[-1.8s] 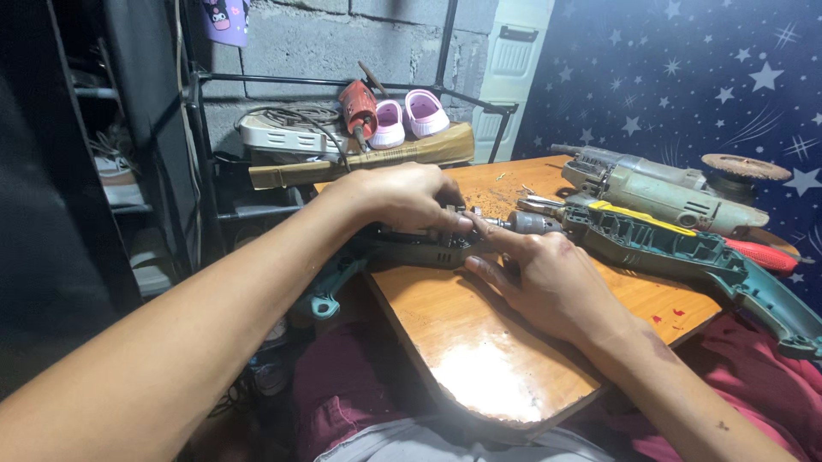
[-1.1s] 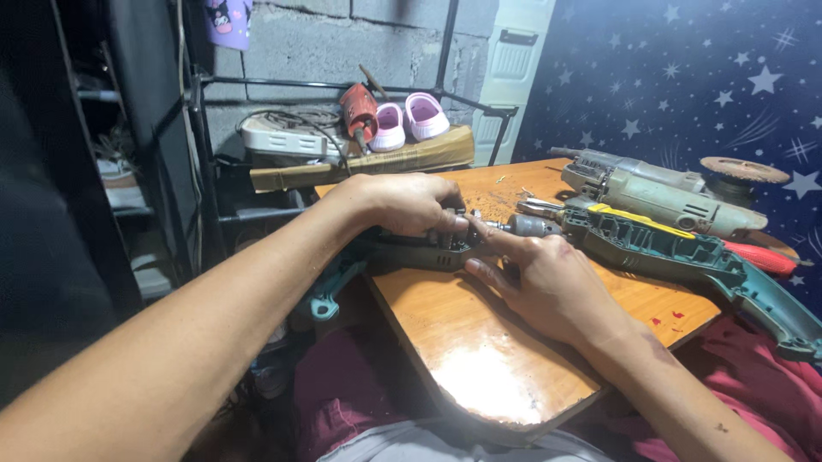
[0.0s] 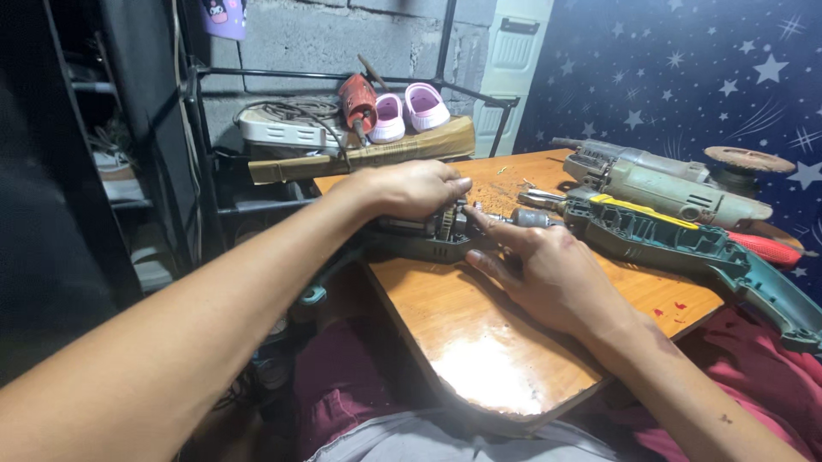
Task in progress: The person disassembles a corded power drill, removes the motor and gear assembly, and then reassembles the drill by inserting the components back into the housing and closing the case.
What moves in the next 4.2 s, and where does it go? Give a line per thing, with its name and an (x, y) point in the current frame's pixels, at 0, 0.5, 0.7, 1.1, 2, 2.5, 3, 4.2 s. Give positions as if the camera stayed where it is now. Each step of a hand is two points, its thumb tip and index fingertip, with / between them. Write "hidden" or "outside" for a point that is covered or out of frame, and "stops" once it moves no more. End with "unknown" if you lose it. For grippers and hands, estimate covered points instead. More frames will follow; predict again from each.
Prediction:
left hand: (469, 185)/(455, 195) (452, 264)/(455, 198) (451, 267)/(453, 204) (451, 265)/(454, 201) (452, 270)/(455, 201) (447, 269)/(472, 200) (447, 269)/(463, 207) (424, 242)/(429, 202)
right hand: (471, 261)/(469, 212) (477, 227)/(479, 190) (474, 232)/(477, 205) (477, 236)/(481, 209) (483, 220)/(477, 213) (562, 191)/(563, 176) (553, 207)/(553, 218) (541, 215)/(542, 212)

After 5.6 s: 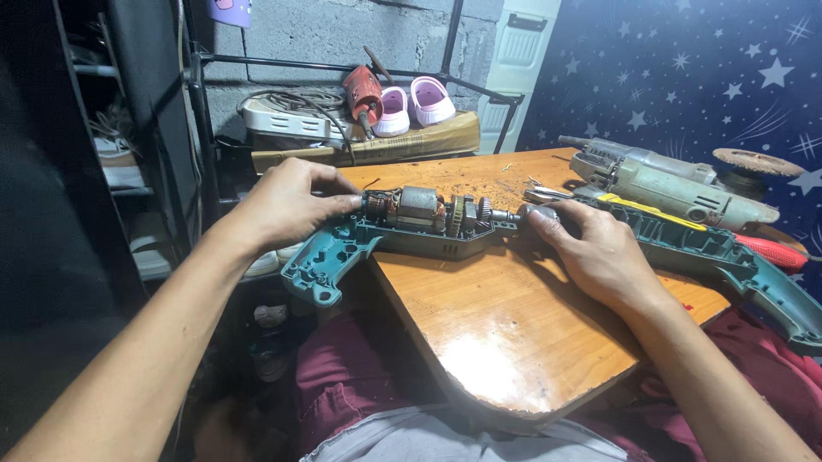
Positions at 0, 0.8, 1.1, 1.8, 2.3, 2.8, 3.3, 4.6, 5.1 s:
teal drill housing half (motor cradle): (388, 240) (390, 239) (390, 238) (391, 243) (393, 240) (400, 238) (400, 239) (393, 265) (389, 260)
left hand: (358, 206)/(357, 196) (411, 231)/(419, 190) (412, 230)/(420, 192) (438, 200)/(439, 194) (445, 201)/(442, 187) (446, 196)/(445, 188) (444, 202)/(441, 189) (460, 273)/(456, 206) (459, 268)/(457, 207)
right hand: (535, 215)/(545, 205) (535, 229)/(539, 207) (533, 236)/(539, 205) (536, 232)/(523, 198) (497, 236)/(492, 188) (491, 240)/(488, 187) (488, 246)/(487, 187) (483, 257)/(485, 198) (481, 255)/(482, 199)

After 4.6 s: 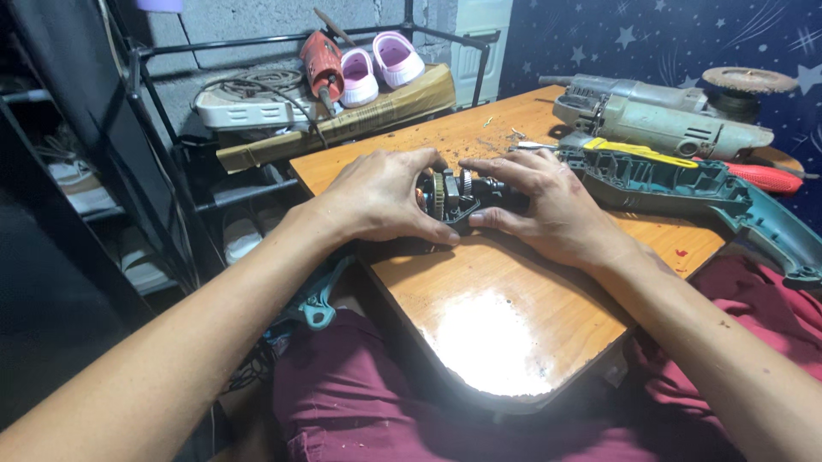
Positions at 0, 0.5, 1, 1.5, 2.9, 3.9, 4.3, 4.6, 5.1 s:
teal drill housing half (motor cradle): (379, 248) (374, 243) (375, 240) (368, 241) stops
right hand: (472, 226)/(466, 162) (471, 223)/(464, 163) (489, 181)/(482, 146) (515, 175)/(514, 168) (548, 168)/(541, 171) (539, 199)/(535, 172) (541, 193)/(538, 186) (542, 200)/(545, 177) (548, 184)/(543, 185)

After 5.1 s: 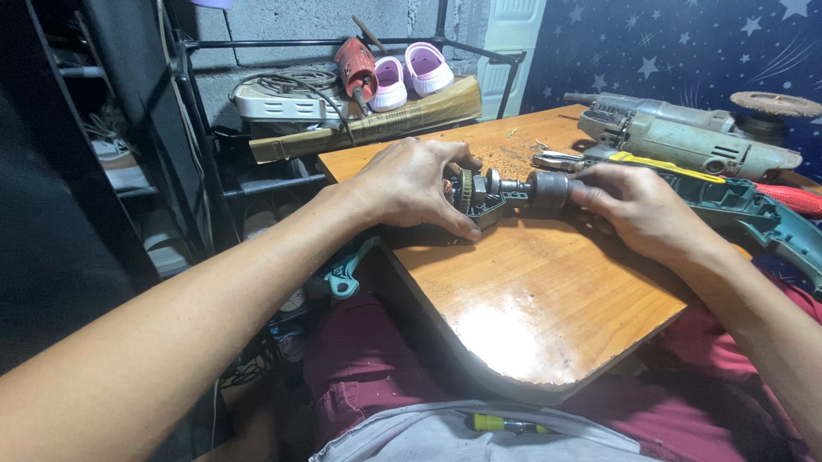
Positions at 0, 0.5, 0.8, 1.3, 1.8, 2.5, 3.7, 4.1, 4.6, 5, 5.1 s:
left hand: (469, 240)/(471, 165) (469, 241)/(473, 166) (470, 240)/(474, 168) (473, 238)/(475, 167) (466, 229)/(464, 166) (477, 157)/(476, 159) (472, 174)/(466, 170) (477, 168)/(463, 174) stops
right hand: (575, 194)/(569, 195) (570, 212)/(573, 184) (583, 181)/(569, 195) (586, 177)/(584, 192) (575, 194)/(570, 191) (571, 204)/(567, 197) (574, 204)/(569, 193) (570, 209)/(571, 187) (574, 198)/(569, 193) stops

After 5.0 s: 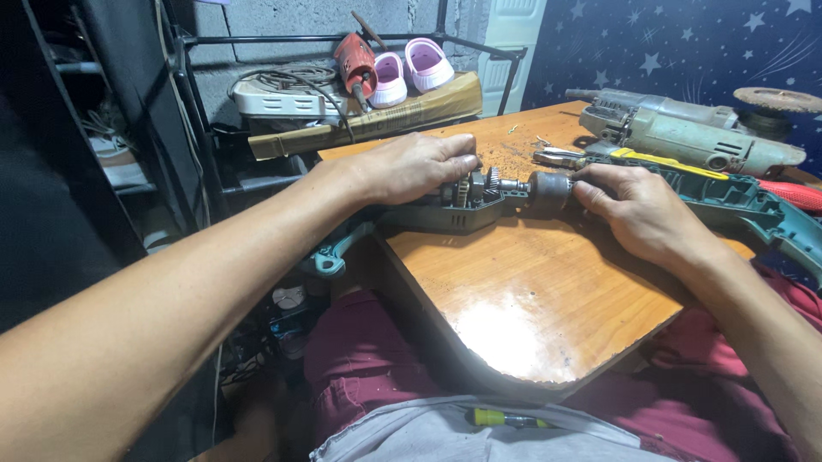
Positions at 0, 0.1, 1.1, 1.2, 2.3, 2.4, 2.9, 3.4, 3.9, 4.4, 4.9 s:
left hand: (475, 161)/(466, 162) (472, 161)/(467, 160) (476, 166)/(472, 165) (473, 166)/(471, 167) (476, 167)/(467, 170) (476, 165)/(464, 173) (476, 165)/(468, 169) (478, 159)/(464, 177) (472, 159)/(466, 171) (475, 197)/(470, 164) (476, 197)/(471, 165)
right hand: (577, 190)/(572, 183) (576, 188)/(572, 184) (569, 218)/(575, 186) (569, 219)/(579, 184) (569, 213)/(574, 185) (576, 197)/(576, 183) (574, 201)/(575, 188) (581, 184)/(569, 195) (579, 196)/(569, 186) (609, 183)/(587, 174) (597, 173)/(589, 183)

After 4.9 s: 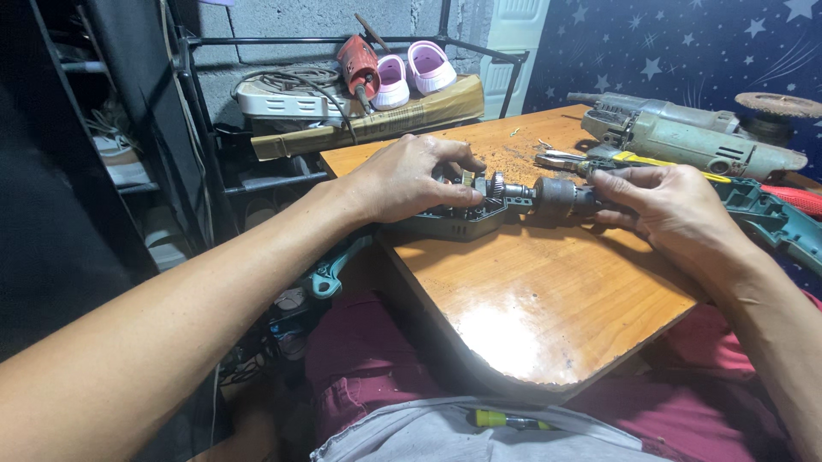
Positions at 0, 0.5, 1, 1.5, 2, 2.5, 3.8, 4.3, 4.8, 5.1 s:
teal drill housing half (cover with label): (737, 205) (737, 205) (737, 205) (737, 205) (737, 205) (742, 204) (675, 158) (684, 141) (663, 187) (655, 181)
left hand: (481, 200)/(476, 167) (482, 175)/(473, 173) (482, 165)/(467, 171) (471, 180)/(468, 153) (384, 160)/(385, 146) (394, 201)/(377, 160) (403, 182)/(398, 154) (393, 174)/(390, 148) (390, 179)/(389, 151) (396, 189)/(388, 159)
right hand: (601, 178)/(593, 188) (579, 205)/(572, 198) (571, 214)/(575, 184) (568, 219)/(580, 183) (582, 193)/(585, 180) (609, 171)/(613, 161) (692, 172)/(676, 156) (731, 67)/(701, 87) (701, 145)/(692, 154) (714, 143)/(693, 153)

